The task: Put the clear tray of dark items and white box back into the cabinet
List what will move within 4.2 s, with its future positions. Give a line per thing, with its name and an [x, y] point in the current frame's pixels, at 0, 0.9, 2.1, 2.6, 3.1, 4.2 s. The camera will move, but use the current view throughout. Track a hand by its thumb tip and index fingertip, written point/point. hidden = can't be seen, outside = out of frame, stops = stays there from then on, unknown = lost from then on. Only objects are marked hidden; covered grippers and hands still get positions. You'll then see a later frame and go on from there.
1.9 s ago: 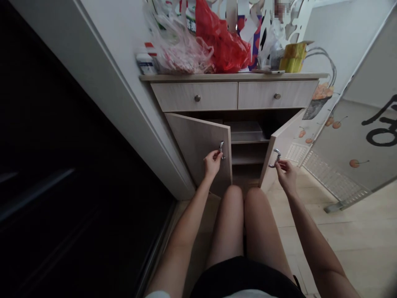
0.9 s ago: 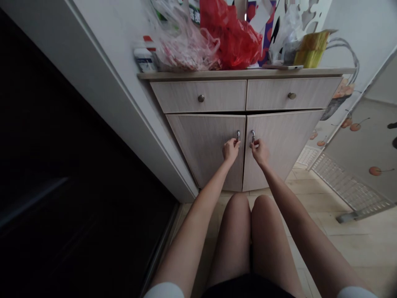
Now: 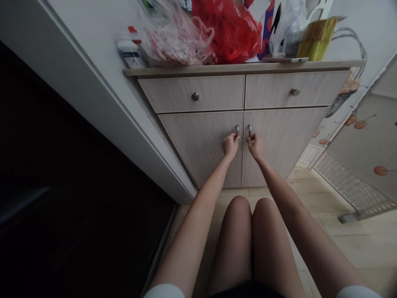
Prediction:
left wooden cabinet door: [206, 147] [207, 148] [207, 153] [207, 153] [207, 153] [203, 159]
right wooden cabinet door: [280, 146] [280, 147] [283, 152] [283, 152] [283, 152] [294, 158]
left hand: [238, 137]/[238, 137] [238, 138]/[238, 137] [230, 149]/[233, 166] [230, 140]/[237, 158] [231, 140]/[237, 156] [222, 166]/[225, 166]

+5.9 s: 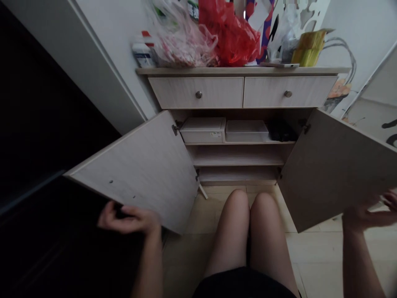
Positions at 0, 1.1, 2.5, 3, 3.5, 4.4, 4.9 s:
clear plastic tray: [246, 131] [250, 135] hidden [247, 178] stops
blue patterned folded umbrella: [275, 131] [275, 131] [275, 131] [273, 126] [270, 130] [247, 173] [247, 172]
left hand: [129, 203]/[121, 196] [229, 138]/[231, 139] unknown
right hand: [374, 194]/[371, 186] [273, 138]/[273, 139] [276, 175]/[274, 168] [270, 135]/[273, 133] [274, 136]/[277, 132] [264, 175]/[258, 168] [261, 163]/[258, 158]

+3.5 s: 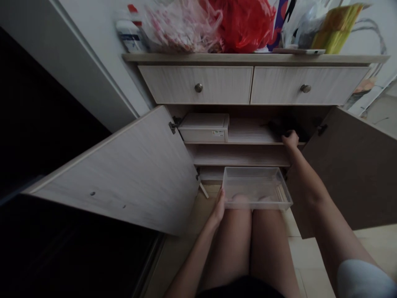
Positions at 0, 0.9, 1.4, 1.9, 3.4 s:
blue patterned folded umbrella: [280, 131] [254, 182] [254, 180] [254, 178] [253, 181]
dark plaid folded umbrella: [293, 132] [293, 132] [293, 132] [290, 129] [257, 188]
right hand: [283, 137]/[287, 133] [272, 183]/[265, 174] [269, 168]/[265, 162] [282, 140]/[289, 137] [280, 193]/[272, 184]

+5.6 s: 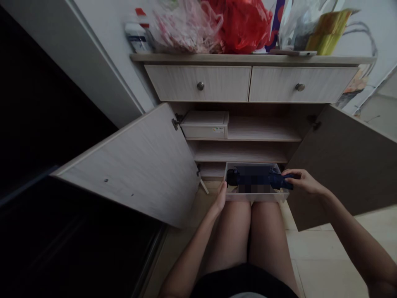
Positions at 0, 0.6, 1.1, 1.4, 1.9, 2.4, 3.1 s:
clear plastic tray: [255, 183] [256, 183] [255, 183] [255, 182] [257, 182] [257, 181] [277, 156]
white box: [205, 125] [205, 125] [205, 125] [206, 125] [217, 125] [215, 132] [212, 143]
dark plaid folded umbrella: [253, 176] [254, 178] [253, 181] [256, 179] [259, 179] [260, 179] [280, 153]
navy folded umbrella: [261, 180] [255, 188] [256, 189] [255, 188] [257, 187] [257, 186] [275, 162]
right hand: [284, 179]/[281, 176] [279, 172]/[274, 171] [278, 176]/[271, 178] [280, 176]/[272, 178] [283, 176]/[275, 177] [283, 177]/[276, 176] [303, 158]/[296, 157]

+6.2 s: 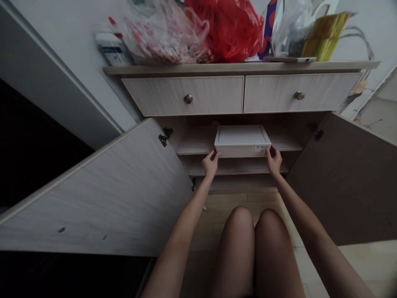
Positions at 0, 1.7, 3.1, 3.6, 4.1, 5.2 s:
left wooden cabinet door: [115, 197] [115, 197] [115, 197] [137, 196] [184, 189] [203, 158]
right wooden cabinet door: [347, 178] [347, 178] [347, 178] [351, 179] hidden [283, 155]
white box: [242, 142] [240, 127] [242, 130] stops
left hand: [219, 152]/[217, 149] [220, 136]/[220, 136] [56, 279]/[38, 268] [81, 242]/[83, 242] [172, 214]/[170, 208] [237, 151]/[236, 152]
right hand: [268, 147]/[269, 144] [260, 133]/[261, 133] unknown

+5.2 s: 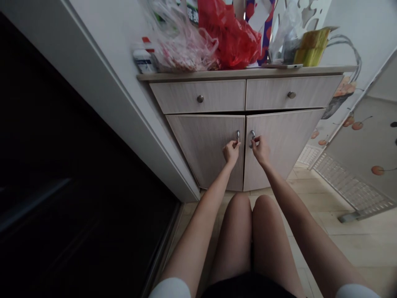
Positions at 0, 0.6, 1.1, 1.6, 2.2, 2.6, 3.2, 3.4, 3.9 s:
left wooden cabinet door: [210, 150] [209, 147] [209, 146] [208, 147] [208, 147] [209, 147] [210, 149] [209, 152] [200, 166]
right wooden cabinet door: [280, 148] [279, 145] [279, 145] [280, 145] [280, 145] [278, 145] [282, 153] [291, 155] [308, 165]
left hand: [239, 143]/[238, 144] [240, 139]/[239, 139] [240, 138]/[239, 138] [228, 140]/[228, 132] [228, 153]/[229, 143] [240, 135]/[239, 132] [240, 136]/[240, 134] [238, 143]/[239, 141] [210, 174]/[210, 172]
right hand: [253, 140]/[254, 142] [250, 135]/[251, 136] [249, 134]/[250, 135] [260, 143]/[259, 130] [261, 152]/[257, 141] [247, 133]/[249, 132] [259, 147]/[260, 146] [272, 157]/[272, 154] [313, 180]/[313, 174]

